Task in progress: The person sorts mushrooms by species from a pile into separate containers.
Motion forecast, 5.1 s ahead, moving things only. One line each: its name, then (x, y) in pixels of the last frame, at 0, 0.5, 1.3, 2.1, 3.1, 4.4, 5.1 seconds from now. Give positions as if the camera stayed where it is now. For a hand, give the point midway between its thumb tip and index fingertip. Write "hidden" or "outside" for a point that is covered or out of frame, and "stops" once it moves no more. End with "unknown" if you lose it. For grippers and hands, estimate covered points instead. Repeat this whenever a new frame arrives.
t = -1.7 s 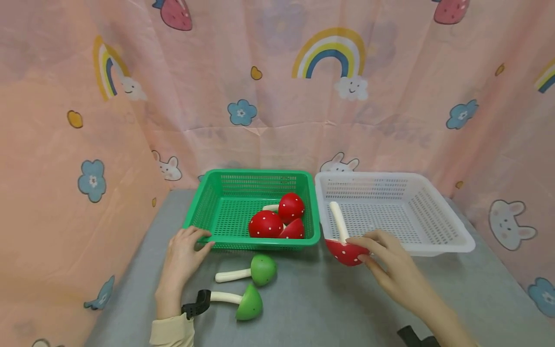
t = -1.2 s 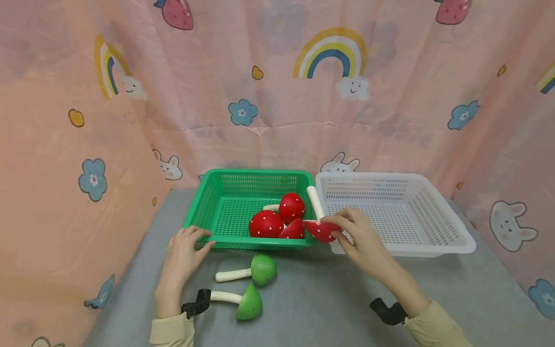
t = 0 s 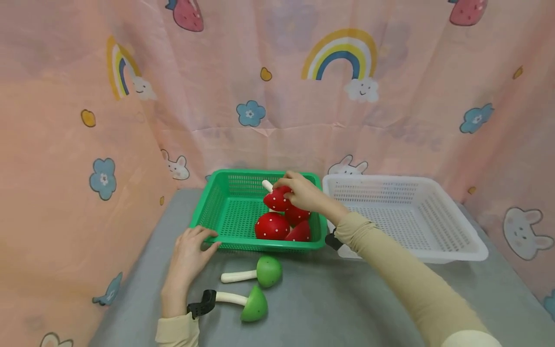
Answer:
left hand: (229, 240) (229, 240) (229, 239) (230, 237) (262, 252) (251, 297) (249, 298)
right hand: (288, 192) (277, 196) (283, 194) (309, 197) (354, 209) (438, 242) (442, 251)

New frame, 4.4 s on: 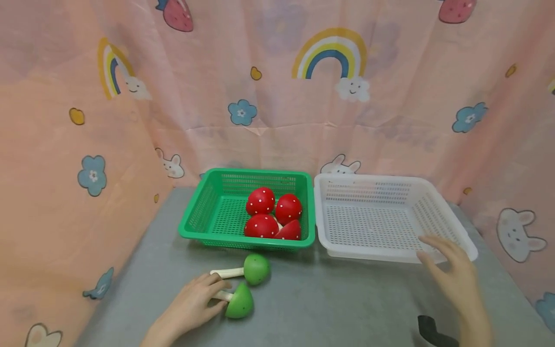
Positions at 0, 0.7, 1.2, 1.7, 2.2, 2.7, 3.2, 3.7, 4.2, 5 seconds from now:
green toy mushroom with white stem: (233, 300) (233, 299) (236, 299) (258, 286) (294, 268) (324, 257) (351, 243) (372, 224) (380, 224) (372, 241)
left hand: (237, 294) (235, 295) (236, 295) (257, 283) (290, 265) (319, 254) (345, 238) (364, 221) (374, 223) (369, 239)
right hand: (424, 242) (430, 251) (429, 252) stops

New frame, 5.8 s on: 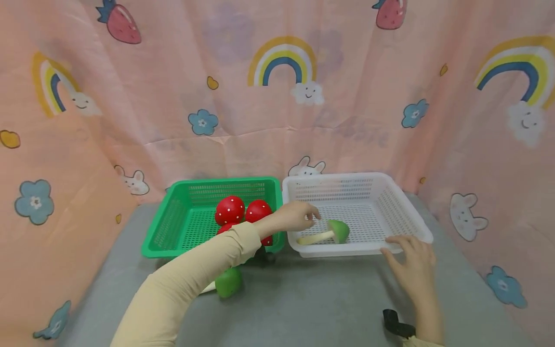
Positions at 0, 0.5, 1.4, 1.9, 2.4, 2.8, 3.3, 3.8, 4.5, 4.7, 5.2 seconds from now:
green toy mushroom with white stem: (223, 283) (223, 283) (223, 283) (223, 283) (223, 283) (221, 281) (221, 280) (225, 280) (256, 281) (269, 276) (295, 260)
left hand: (324, 222) (313, 225) (278, 246) (254, 265) (240, 276) (240, 281) (240, 280) (243, 281) (274, 283) (285, 279) (308, 261)

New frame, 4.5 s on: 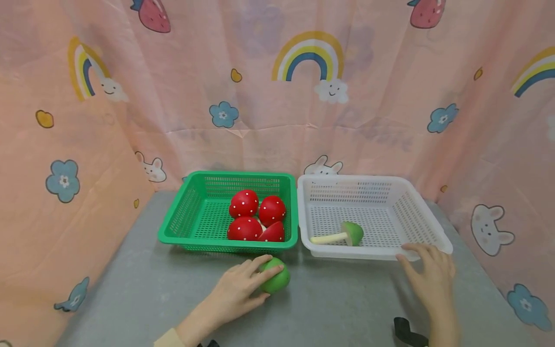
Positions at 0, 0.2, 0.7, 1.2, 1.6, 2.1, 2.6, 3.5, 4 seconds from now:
green toy mushroom with white stem: (270, 277) (283, 273) (310, 259) (329, 233) (342, 213) (344, 196) (336, 203) (334, 208) (340, 216)
left hand: (284, 280) (296, 278) (321, 261) (338, 232) (351, 210) (356, 188) (348, 198) (343, 201) (339, 204)

